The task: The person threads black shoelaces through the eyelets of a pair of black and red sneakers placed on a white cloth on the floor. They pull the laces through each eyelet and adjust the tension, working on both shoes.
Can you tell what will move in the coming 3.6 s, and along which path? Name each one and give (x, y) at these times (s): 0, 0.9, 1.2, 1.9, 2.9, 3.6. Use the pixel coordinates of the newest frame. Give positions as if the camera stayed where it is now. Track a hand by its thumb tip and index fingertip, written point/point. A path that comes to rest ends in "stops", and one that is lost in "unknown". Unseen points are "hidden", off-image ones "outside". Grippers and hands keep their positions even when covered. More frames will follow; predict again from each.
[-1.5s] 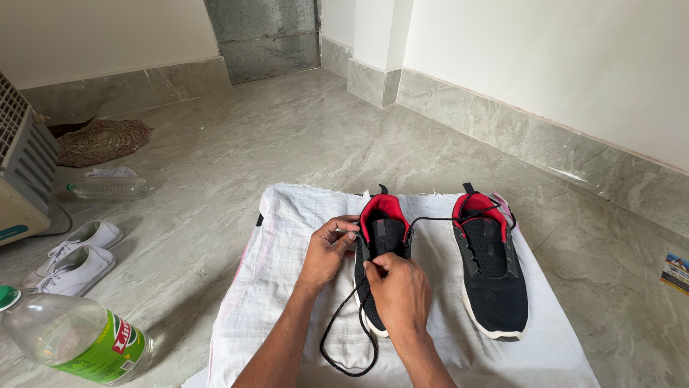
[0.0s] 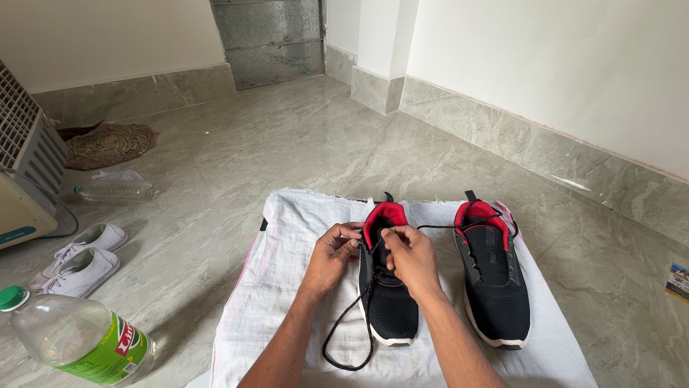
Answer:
black shoelace: (364, 289) (367, 281) (376, 271) (377, 269) (384, 261) (388, 257)
left hand: (357, 240)/(361, 239) (356, 239)/(360, 237) (357, 239)/(360, 238) (357, 239)/(361, 238) (357, 239)/(362, 237) (380, 283)/(373, 274)
right hand: (385, 232)/(384, 236) (372, 250)/(374, 254) (408, 224)/(401, 225) (387, 228)/(385, 234) (397, 225)/(395, 230) (383, 242)/(382, 250)

